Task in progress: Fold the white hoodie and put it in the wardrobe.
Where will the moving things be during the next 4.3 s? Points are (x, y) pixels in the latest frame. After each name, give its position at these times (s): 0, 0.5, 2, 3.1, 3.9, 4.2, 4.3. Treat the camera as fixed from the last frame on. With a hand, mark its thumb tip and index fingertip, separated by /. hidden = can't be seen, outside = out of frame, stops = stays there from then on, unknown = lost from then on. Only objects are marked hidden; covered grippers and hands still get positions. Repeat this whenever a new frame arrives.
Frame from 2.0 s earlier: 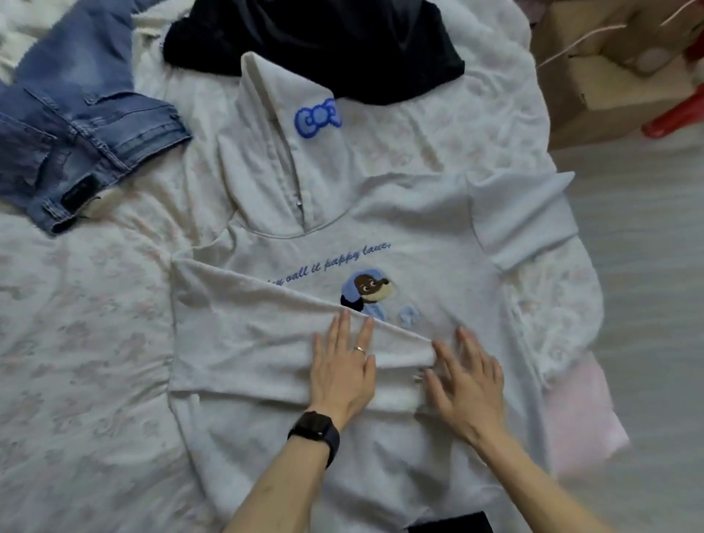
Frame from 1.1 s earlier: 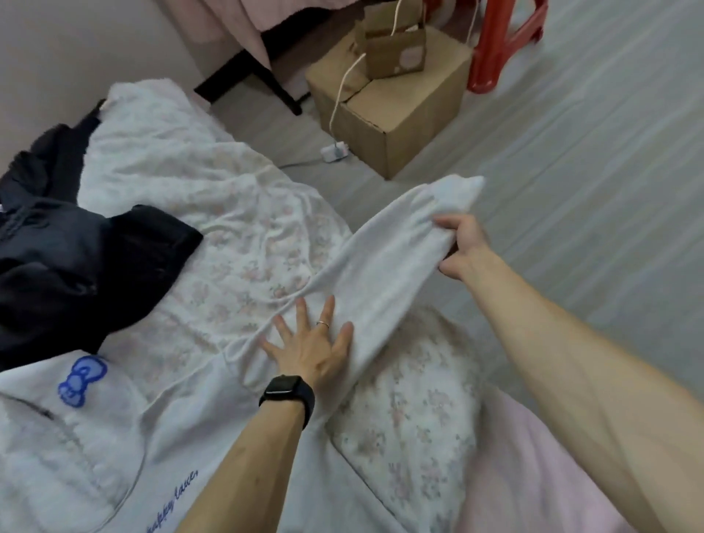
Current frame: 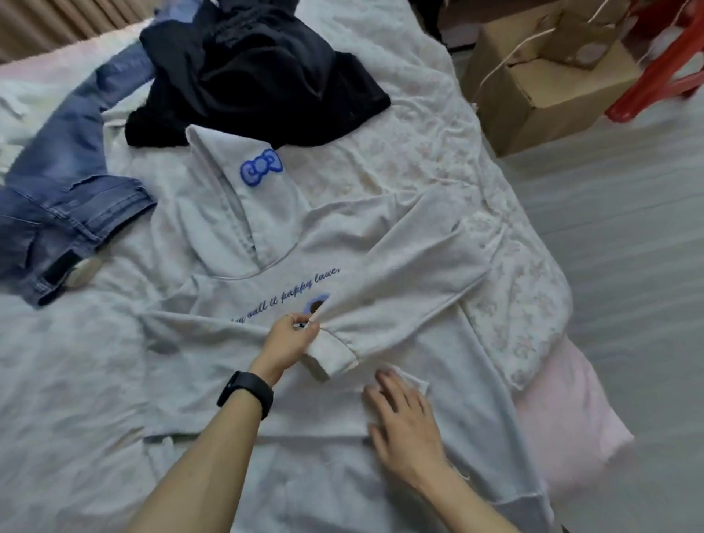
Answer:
white hoodie: (330, 341) (312, 362) (340, 322) (290, 330) (250, 298) (309, 382) (307, 385)
left hand: (317, 324)/(314, 325) (221, 403)/(220, 394) (401, 250)/(401, 221) (218, 287)/(205, 270) (173, 274)/(183, 270) (242, 387)/(257, 375) (233, 373)/(244, 357)
right hand: (374, 442)/(372, 400) (366, 417)/(366, 390) (398, 272)/(413, 248) (273, 266)/(278, 247) (305, 229)/(289, 216) (363, 332)/(347, 324) (353, 314)/(344, 311)

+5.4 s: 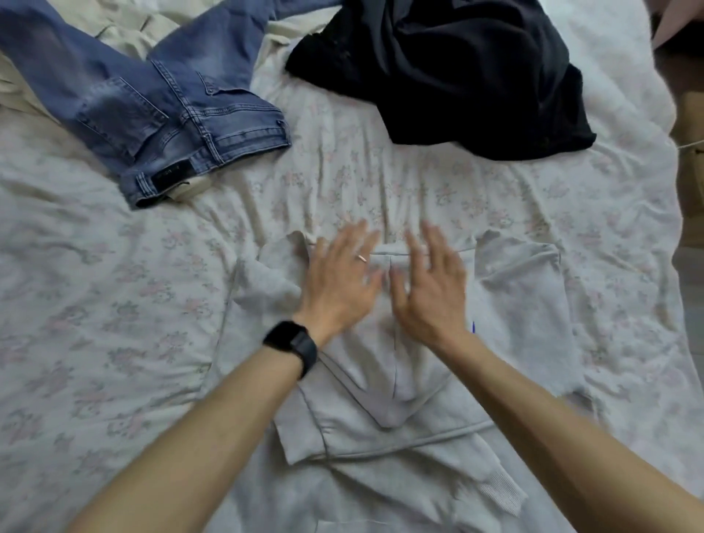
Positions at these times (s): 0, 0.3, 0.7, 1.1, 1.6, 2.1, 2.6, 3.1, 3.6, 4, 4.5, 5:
white hoodie: (396, 401) (393, 414) (396, 440) (395, 436) outside outside outside (408, 428) (398, 385) (402, 385) (399, 383) (395, 381)
left hand: (379, 266)/(373, 230) (304, 328)/(295, 292) (324, 472)/(320, 424) outside outside outside outside (175, 306)/(170, 344) (240, 284)/(228, 278) (268, 278)/(262, 283) (386, 377)/(387, 332) (338, 422)/(335, 375)
right hand: (392, 267)/(408, 230) (490, 302)/(519, 273) (419, 464)/(434, 419) outside outside outside outside (683, 320)/(655, 348) (571, 282)/(569, 289) (509, 286)/(507, 280) (393, 376)/(399, 334) (417, 442)/(422, 392)

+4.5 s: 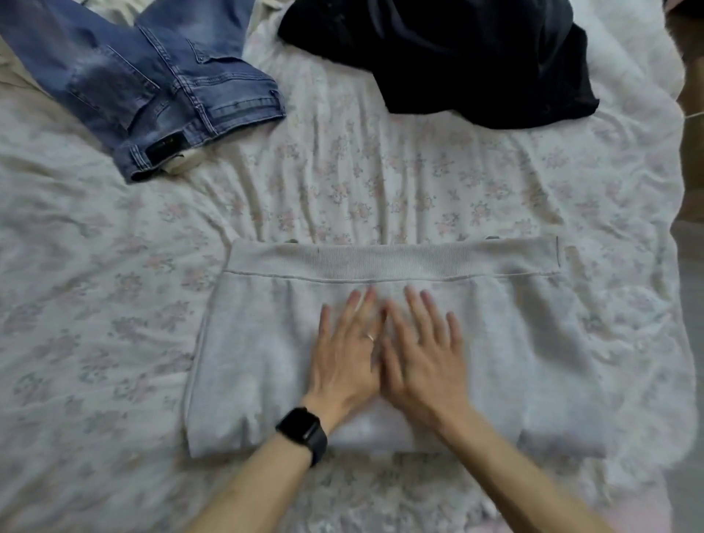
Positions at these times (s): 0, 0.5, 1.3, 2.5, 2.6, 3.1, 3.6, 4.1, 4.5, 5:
white hoodie: (394, 349) (390, 348) (394, 347) (394, 352) (399, 349) (408, 370) (301, 389) (258, 372) (262, 364) (288, 357)
left hand: (381, 345)/(383, 301) (335, 386)/(332, 343) (161, 428)/(178, 430) (557, 433)/(572, 390) (569, 420)/(573, 380) (542, 420)/(556, 452) (274, 449)/(283, 453) (186, 464)/(174, 440) (278, 369)/(272, 321) (305, 317)/(307, 274)
right hand: (388, 343)/(394, 302) (410, 404)/(416, 358) (633, 439)/(606, 458) (574, 339)/(568, 337) (572, 334)/(569, 337) (552, 304)/(557, 310) (332, 267)/(347, 269) (170, 311)/(208, 323) (298, 347)/(308, 309) (322, 290)/(333, 251)

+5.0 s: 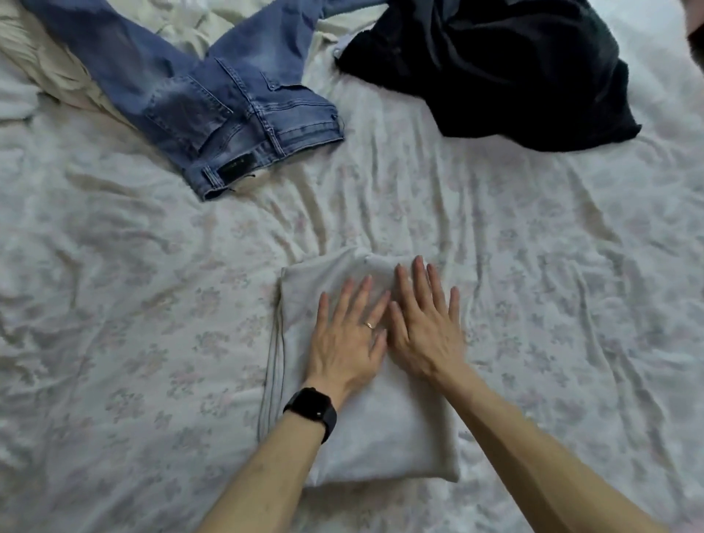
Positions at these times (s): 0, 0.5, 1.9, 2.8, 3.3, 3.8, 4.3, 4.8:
white hoodie: (366, 368) (371, 357) (367, 372) (388, 395) hidden hidden hidden hidden
left hand: (380, 329)/(380, 288) (366, 307)/(355, 270) (313, 381)/(319, 326) (359, 419)/(360, 372) unknown
right hand: (397, 303)/(408, 265) (383, 303)/(401, 263) (386, 384)/(418, 330) (417, 417)/(418, 351) unknown

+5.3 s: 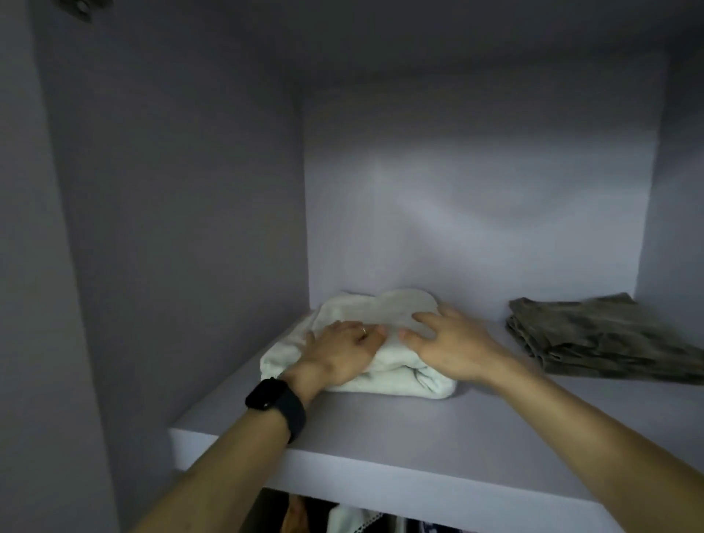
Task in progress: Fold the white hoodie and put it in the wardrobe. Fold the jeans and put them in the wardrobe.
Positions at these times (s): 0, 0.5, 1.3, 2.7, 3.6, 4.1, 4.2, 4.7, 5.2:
white hoodie: (368, 341) (341, 339) (326, 330) (302, 362) hidden hidden hidden hidden hidden
left hand: (386, 325)/(381, 321) (359, 355)/(348, 331) (317, 326)/(315, 319) (398, 492)/(397, 431) unknown
right hand: (399, 330)/(412, 310) (364, 368)/(371, 328) (337, 323)/(352, 311) outside/(463, 501) unknown

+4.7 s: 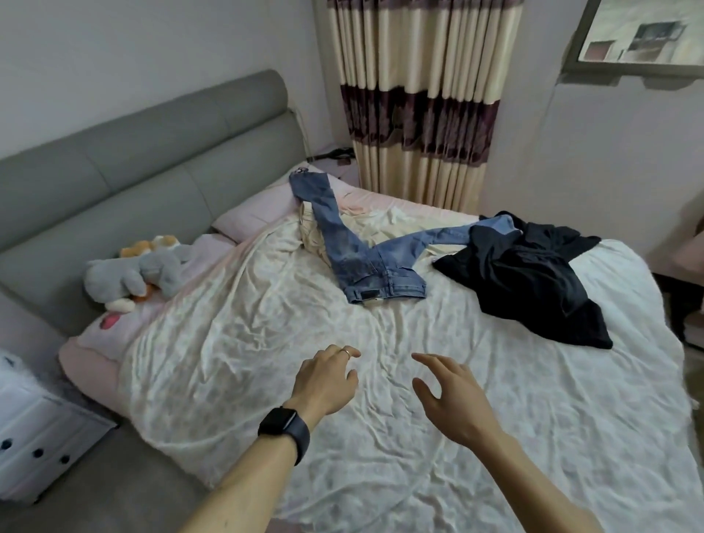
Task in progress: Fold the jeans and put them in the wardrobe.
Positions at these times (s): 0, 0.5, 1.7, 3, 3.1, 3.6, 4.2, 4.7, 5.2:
blue jeans: (372, 258) (372, 258) (468, 208) (516, 366) (529, 354) (594, 233) (540, 514) (563, 507) (573, 451)
left hand: (352, 366)/(358, 350) (354, 318)/(356, 306) (498, 62)/(495, 66) (478, 331)/(446, 280) (504, 293)/(456, 259) unknown
right hand: (416, 379)/(415, 352) (393, 369)/(400, 351) (438, 220)/(514, 189) outside outside unknown

